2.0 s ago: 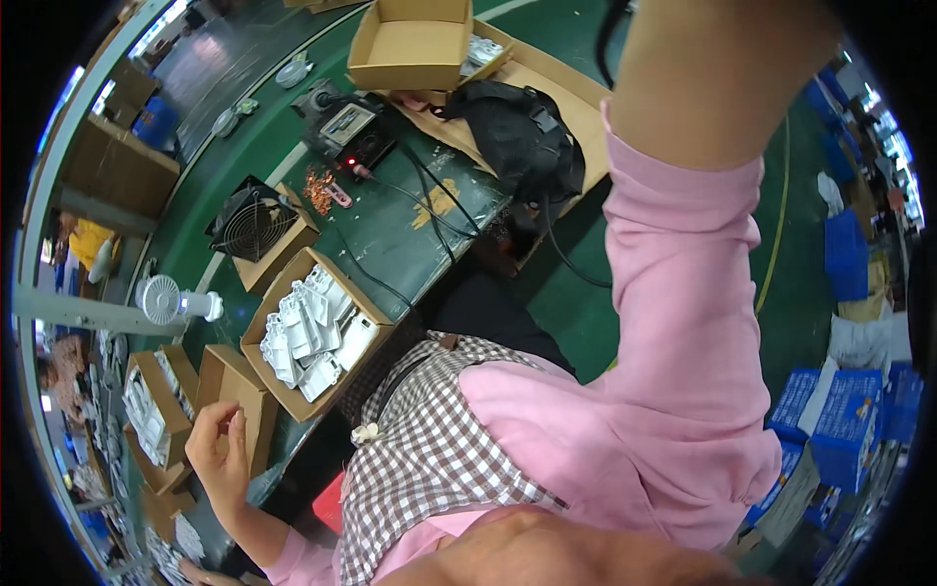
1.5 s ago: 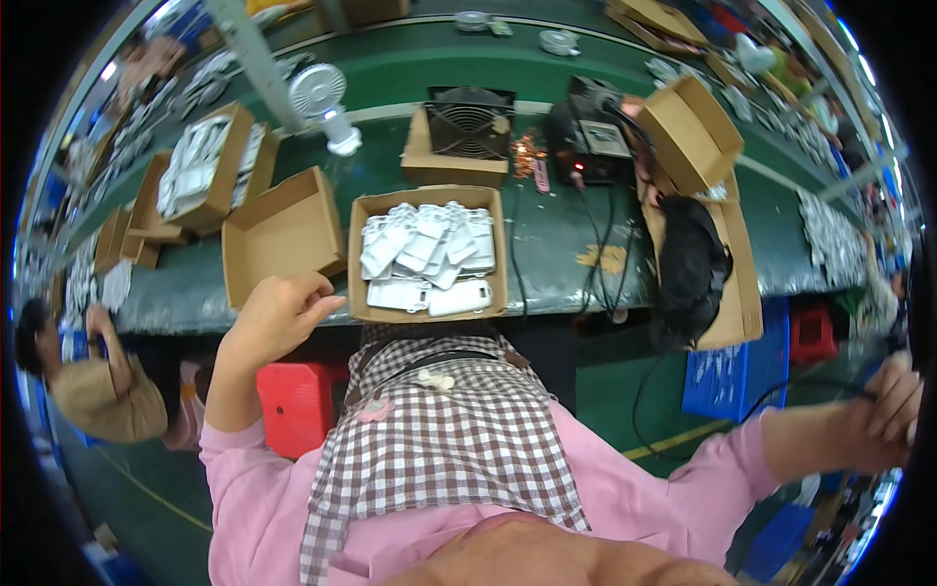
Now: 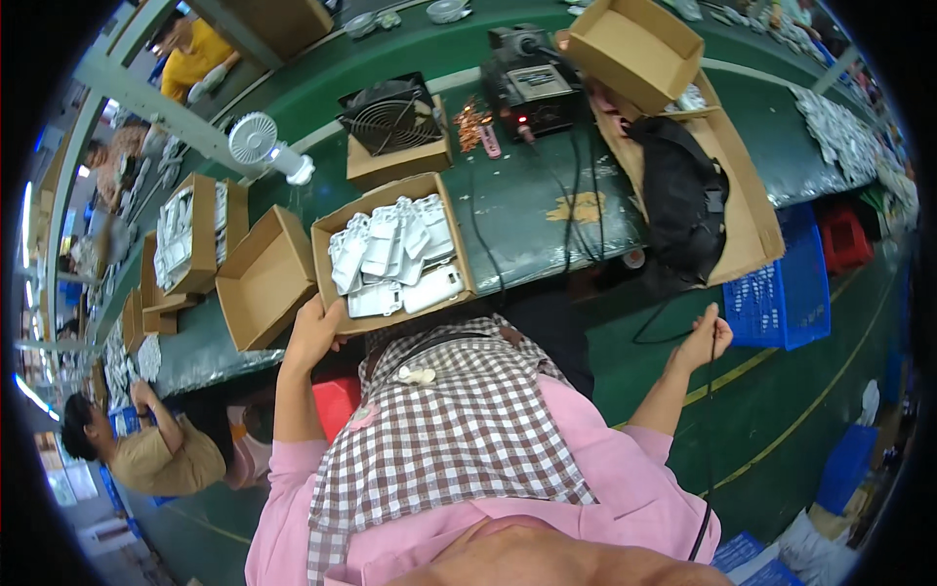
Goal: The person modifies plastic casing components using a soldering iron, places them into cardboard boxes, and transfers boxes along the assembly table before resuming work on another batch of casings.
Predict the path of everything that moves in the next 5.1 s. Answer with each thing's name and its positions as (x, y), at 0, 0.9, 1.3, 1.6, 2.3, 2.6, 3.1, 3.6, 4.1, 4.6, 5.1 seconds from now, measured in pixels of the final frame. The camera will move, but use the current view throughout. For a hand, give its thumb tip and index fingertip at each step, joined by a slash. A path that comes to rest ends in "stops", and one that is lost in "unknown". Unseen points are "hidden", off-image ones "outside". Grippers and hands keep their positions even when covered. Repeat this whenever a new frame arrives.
cardboard box of white casings: (392, 255) (394, 257) (394, 258) (393, 254) (394, 257) (394, 257) (394, 257) (394, 257) (391, 257) (265, 74) (387, 33)
black cable: (712, 366) (678, 342) (803, 309) (723, 326) (654, 374) (718, 355) (693, 354) (660, 353) (660, 353) (660, 353) hidden
left hand: (340, 302)/(343, 308) (340, 305)/(343, 303) (342, 311)/(343, 306) (339, 309)/(340, 303) (325, 302)/(318, 314) (342, 301)/(339, 302) (342, 313)/(341, 309) (325, 303)/(314, 315) (338, 299)/(340, 308) (188, 140)/(202, 165) (367, 51)/(371, 58)
right hand: (715, 306)/(714, 318) (733, 323)/(734, 314) (897, 273)/(884, 233) unknown

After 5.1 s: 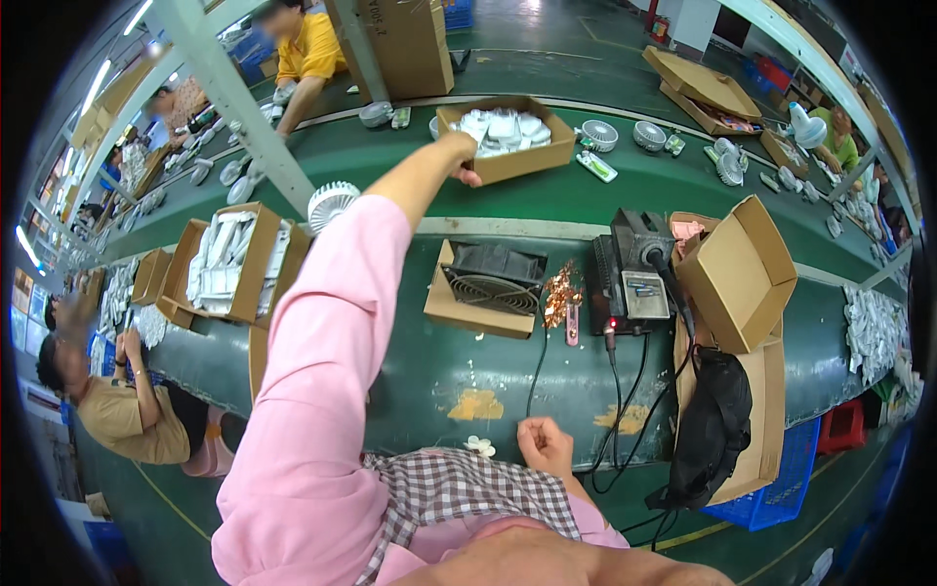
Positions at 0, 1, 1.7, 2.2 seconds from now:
cardboard box of white casings: (505, 138) (411, 191) stops
shallow open cardboard box: (259, 359) (259, 359) (349, 420) (367, 406)
left hand: (477, 149)/(477, 156) (318, 407)/(309, 387) (405, 458)/(399, 445) (215, 303)/(240, 308)
right hand: (521, 427)/(523, 429) outside outside (532, 456)/(512, 442)

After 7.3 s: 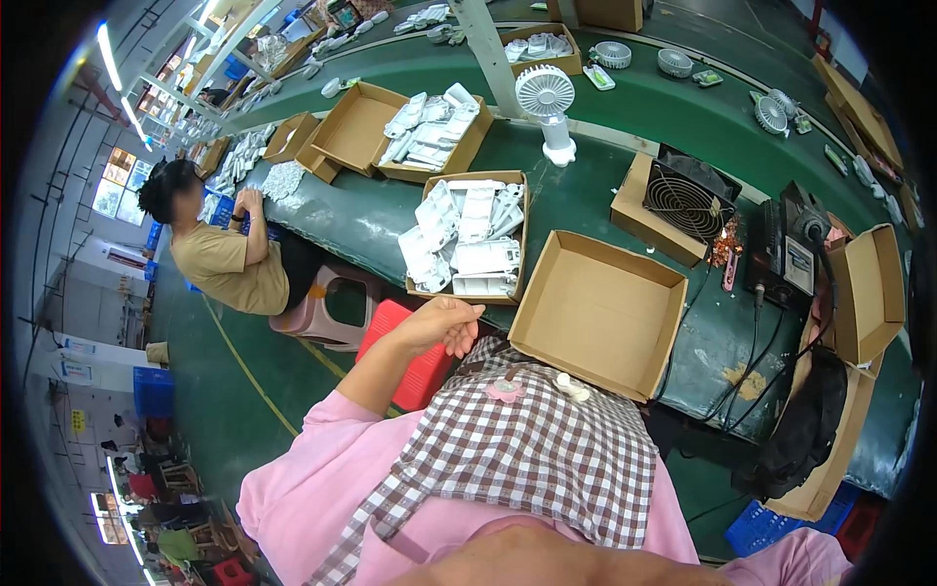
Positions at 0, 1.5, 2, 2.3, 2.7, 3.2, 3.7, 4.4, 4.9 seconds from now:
stack of white plastic casings: (425, 259) (425, 259) (425, 259) (425, 259) (425, 259) (425, 259) (425, 259) (422, 277) (425, 282)
left hand: (479, 306)/(470, 335) (469, 303)/(464, 322) (466, 305)/(464, 317) (420, 256)/(419, 255) (420, 235)/(456, 197) (400, 210)/(407, 190) (412, 277)/(416, 240) (414, 288)/(420, 264) (416, 298)/(433, 266)

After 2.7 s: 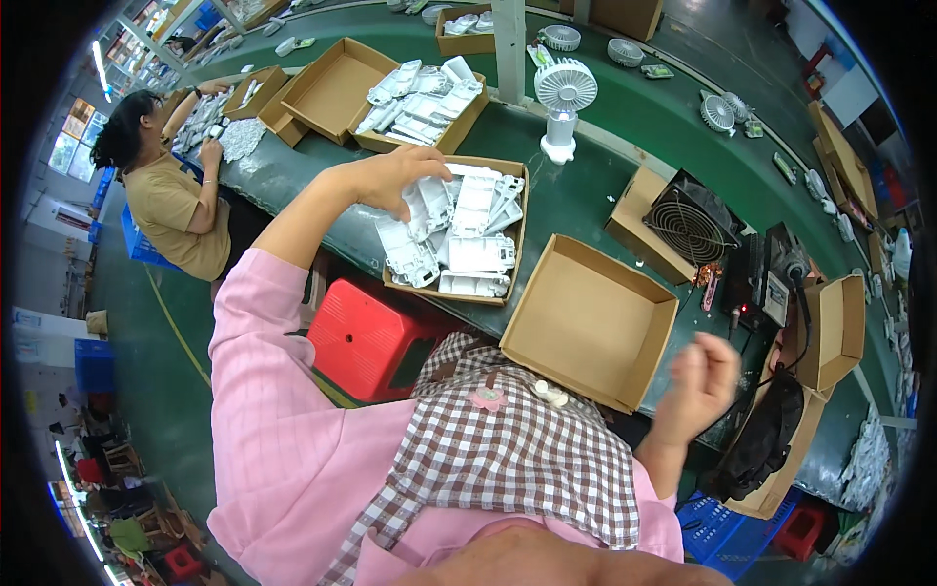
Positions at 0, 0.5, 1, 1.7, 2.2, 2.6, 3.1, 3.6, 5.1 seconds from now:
stack of white plastic casings: (407, 252) (407, 252) (407, 252) (405, 268) (406, 273) (416, 281) (487, 258) (450, 243) (475, 189)
left hand: (401, 217)/(447, 179) (385, 187)/(394, 165) (390, 266)/(400, 224) (393, 279)/(404, 253) (393, 289)/(416, 255) (410, 304)/(418, 263) (495, 284)/(482, 239) (431, 269)/(445, 226) (462, 211)/(481, 163)
right hand: (688, 349)/(701, 341) (652, 364)/(656, 357) (636, 367)/(639, 364) (636, 369)/(638, 367) (617, 388)/(618, 380) (627, 401)/(628, 395) (636, 407)/(637, 400) (634, 405)/(634, 400) (687, 367)/(694, 348)

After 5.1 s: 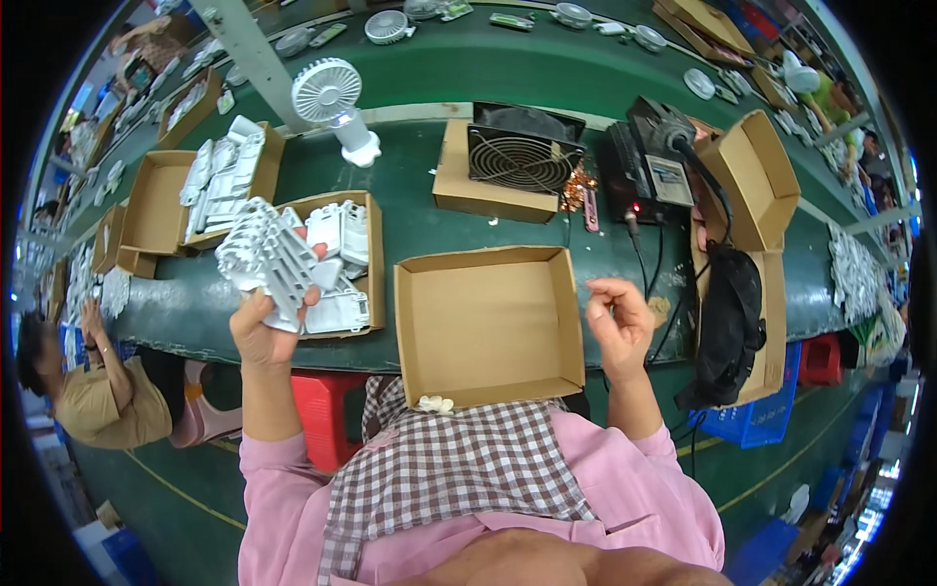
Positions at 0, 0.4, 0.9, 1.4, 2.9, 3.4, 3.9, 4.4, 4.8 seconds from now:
stack of white plastic casings: (269, 261) (235, 149) (304, 75) (276, 59) (278, 249) (238, 259) (387, 282) (406, 292) (402, 293)
black waist bag: (728, 325) (728, 325) (728, 325) (728, 325) (764, 285) (766, 309) stops
large flat cardboard tray: (754, 308) (754, 308) (754, 308) (754, 308) (755, 295) (760, 279) stops
black cable: hidden hidden (716, 492) (716, 492) (716, 492) (716, 492) (716, 492) (712, 521) (688, 492)
left hand: (264, 293)/(273, 226) (250, 173)/(251, 127) (294, 96)/(279, 50) (274, 89)/(269, 57) (304, 280)/(284, 192) (275, 232)/(278, 206) (388, 331)/(392, 253) (405, 339)/(420, 264) (415, 333)/(392, 258)
right hand: (593, 310)/(591, 287) (558, 298)/(558, 290) (546, 302)/(546, 281) (605, 399)/(607, 392) (752, 333)/(761, 312) (640, 389)/(661, 380) (605, 414)/(615, 396) (728, 523)/(722, 519) (608, 426)/(609, 413)

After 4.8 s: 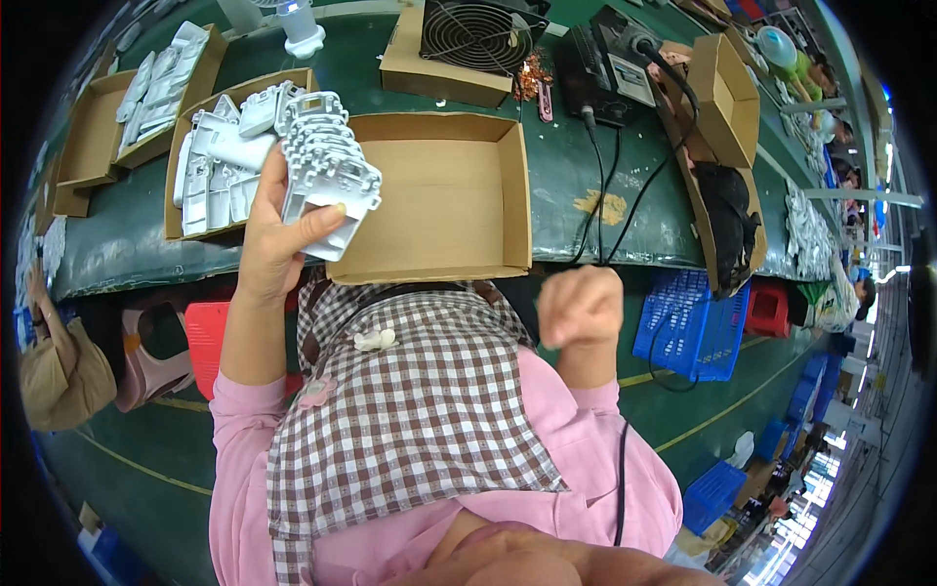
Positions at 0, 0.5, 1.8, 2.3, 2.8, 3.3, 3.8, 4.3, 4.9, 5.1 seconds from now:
stack of white plastic casings: (326, 168) (353, 145) (366, 100) stops
soldering iron: (663, 64) (663, 64) (520, 184) (509, 175) (511, 175) (512, 174) (513, 173) (539, 194) (511, 182) (511, 182)
single white plastic casing: hidden hidden hidden hidden hidden hidden hidden (402, 159) (418, 207) (418, 207)
left hand: (338, 210)/(318, 134) (375, 181)/(327, 111) (393, 126)/(333, 78) (393, 125)/(332, 79) (394, 128)/(332, 81) (398, 132)/(334, 81) (400, 133)/(334, 81) (402, 129)/(343, 80) (393, 126)/(348, 80) (393, 126)/(349, 81)
right hand: (571, 327)/(573, 309) (630, 108)/(665, 104) (507, 171)/(531, 174) (496, 160)/(513, 167) unknown

